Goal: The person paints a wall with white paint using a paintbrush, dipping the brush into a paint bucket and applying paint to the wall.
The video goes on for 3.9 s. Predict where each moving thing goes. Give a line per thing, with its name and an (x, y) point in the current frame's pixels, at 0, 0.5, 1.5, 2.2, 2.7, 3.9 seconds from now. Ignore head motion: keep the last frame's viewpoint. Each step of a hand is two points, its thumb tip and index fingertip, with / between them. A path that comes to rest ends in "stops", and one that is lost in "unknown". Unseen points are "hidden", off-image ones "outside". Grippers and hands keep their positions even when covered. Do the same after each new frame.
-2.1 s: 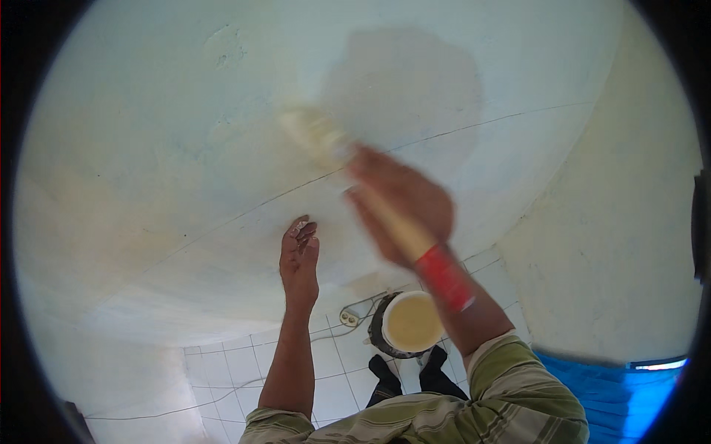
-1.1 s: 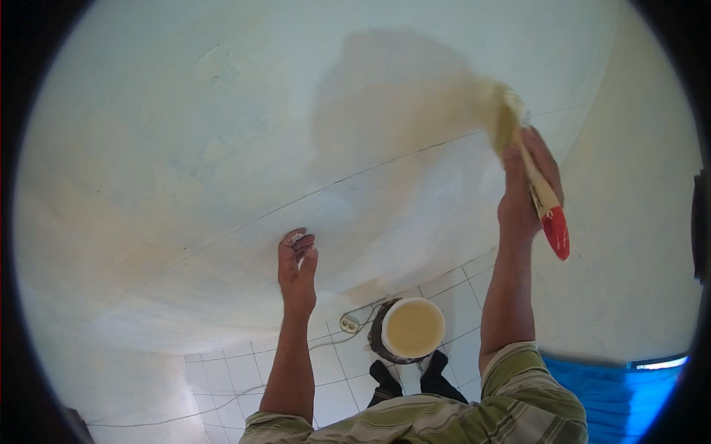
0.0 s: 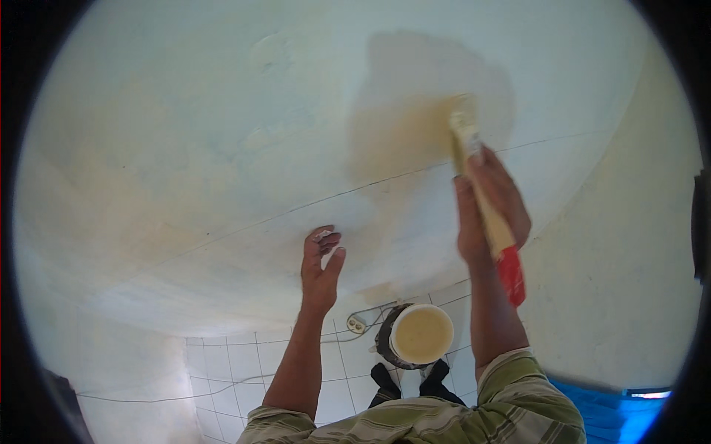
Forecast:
wooden paintbrush with red-tipped handle: (482, 194) (347, 287) (405, 337) (444, 328) (553, 173) (550, 161)
left hand: (339, 251)/(329, 229) (338, 266)/(330, 247) (389, 335)/(390, 328) (371, 290)/(370, 283) (371, 222)/(377, 218) (364, 214)/(376, 222)
right hand: (459, 179)/(471, 158) (320, 285)/(316, 264) (406, 341)/(403, 338) (452, 324)/(446, 317) (558, 179)/(562, 156) (533, 142)/(547, 122)

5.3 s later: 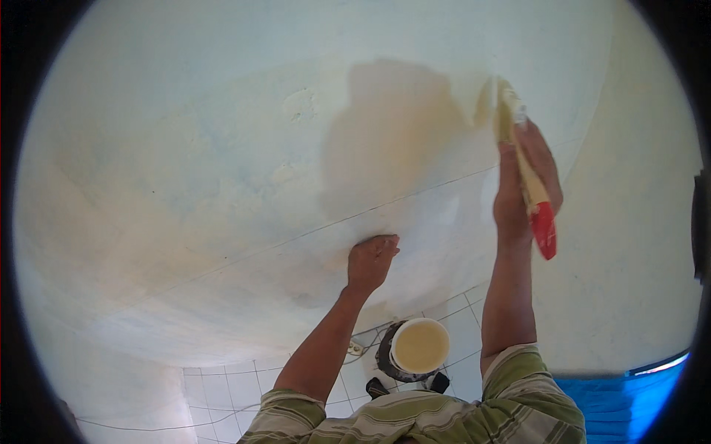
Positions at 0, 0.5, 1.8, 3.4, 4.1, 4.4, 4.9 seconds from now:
wooden paintbrush with red-tipped handle: (524, 166) (260, 287) (568, 113) (547, 73) (275, 59) (561, 96) (178, 259)
left hand: (394, 239)/(395, 241) (371, 256)/(370, 251) (362, 249)/(365, 253) (367, 247)/(367, 254) (372, 246)/(371, 262) (370, 246)/(367, 255) (378, 244)/(376, 262)
right hand: (500, 145)/(509, 127) (237, 275)/(224, 258) (538, 93)/(547, 81) (530, 64)/(535, 48) (227, 81)/(229, 40) (533, 74)/(542, 58) (164, 250)/(152, 233)

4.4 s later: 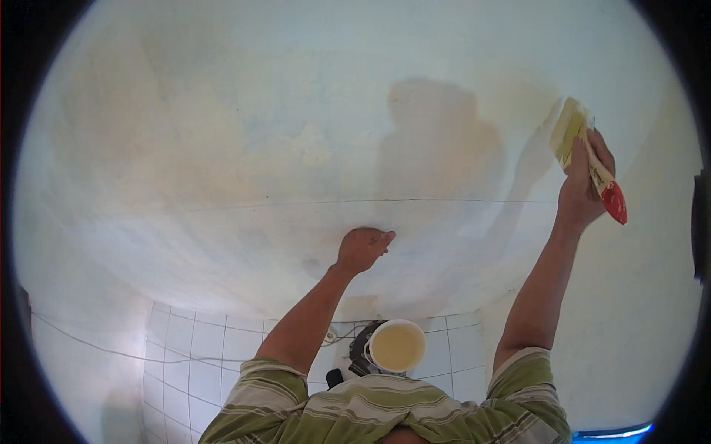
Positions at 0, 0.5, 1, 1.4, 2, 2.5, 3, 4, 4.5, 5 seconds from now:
wooden paintbrush with red-tipped handle: (589, 158) (254, 175) (538, 206) (431, 322) (385, 348) (396, 340) (455, 320) (539, 218) (589, 221) (515, 224)
left hand: (392, 236)/(385, 244) (400, 237)/(392, 252) (384, 234)/(382, 243) (371, 316)/(364, 307) (366, 350)/(364, 342) (362, 351)/(361, 343) (380, 289)/(378, 281) (448, 225)/(441, 232) (446, 224)/(439, 232) (444, 225)/(434, 227)
right hand: (573, 135)/(584, 126) (240, 162)/(240, 142) (522, 191)/(533, 178) (426, 319)/(424, 315) (383, 350)/(381, 346) (386, 343)/(389, 341) (465, 320)/(455, 309) (534, 206)/(543, 197) (581, 205)/(589, 199) (503, 213)/(518, 198)

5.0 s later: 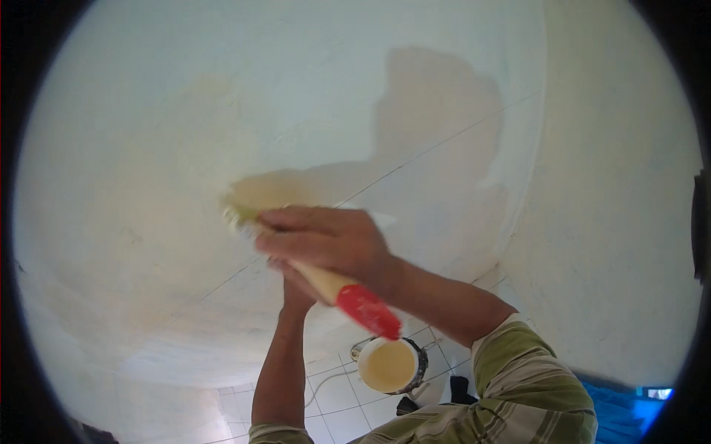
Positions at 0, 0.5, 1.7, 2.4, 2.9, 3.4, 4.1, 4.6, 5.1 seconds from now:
wooden paintbrush with red-tipped handle: (306, 264) (536, 128) (378, 201) (509, 109) (552, 96) (462, 161) (497, 132) (355, 318) (380, 361)
left hand: (321, 254)/(321, 257) (326, 249)/(333, 257) (329, 250)/(334, 257) (325, 248)/(332, 258) (324, 251)/(330, 259) (321, 252)/(328, 259) (329, 248)/(334, 256) (347, 286)/(344, 279) (366, 367)/(365, 359)
right hand: (280, 259)/(267, 238) (506, 109)/(516, 93) (348, 200)/(346, 177) (493, 102)/(501, 86) (531, 86)/(534, 75) (436, 153)/(438, 132) (471, 114)/(479, 100) (331, 312)/(326, 297) (379, 364)/(383, 362)

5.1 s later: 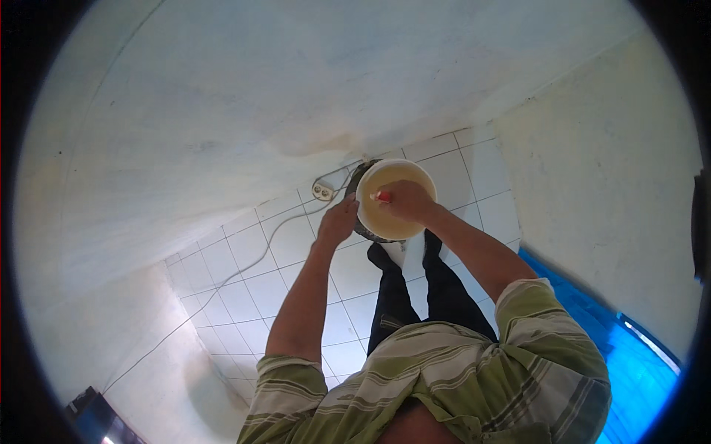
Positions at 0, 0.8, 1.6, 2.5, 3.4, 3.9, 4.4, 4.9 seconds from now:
wooden paintbrush with red-tipped handle: (380, 198) (398, 189) (441, 198) hidden hidden hidden hidden hidden
left hand: (357, 206)/(352, 193) (358, 207)/(354, 195) (341, 166)/(338, 159) outside stops
right hand: (380, 201)/(381, 198) (387, 196)/(390, 193) (459, 189)/(436, 176) unknown

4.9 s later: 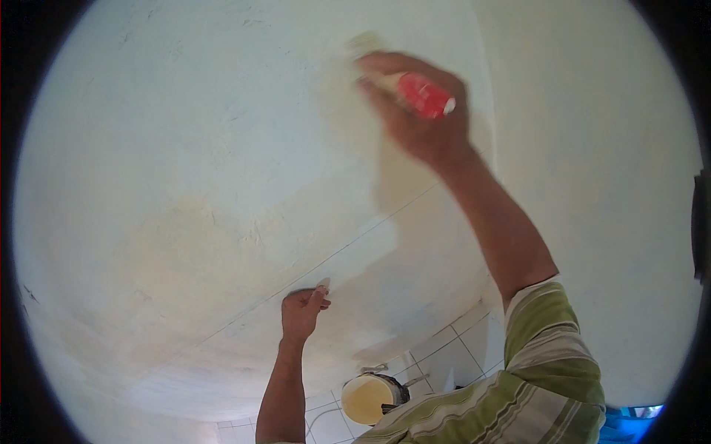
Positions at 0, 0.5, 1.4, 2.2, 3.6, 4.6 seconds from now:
wooden paintbrush with red-tipped handle: (391, 82) (492, 43) (459, 29) (410, 42) (372, 387) (378, 393)
left hand: (321, 289)/(325, 296) (320, 288)/(325, 297) (324, 286)/(327, 296) (327, 284)/(330, 300) (341, 385)/(337, 377) (345, 404)/(341, 395)
right hand: (368, 85)/(371, 66) (456, 37)/(460, 26) (421, 26)/(424, 19) (372, 43)/(381, 27) (366, 390)/(365, 385) (370, 398)/(374, 396)

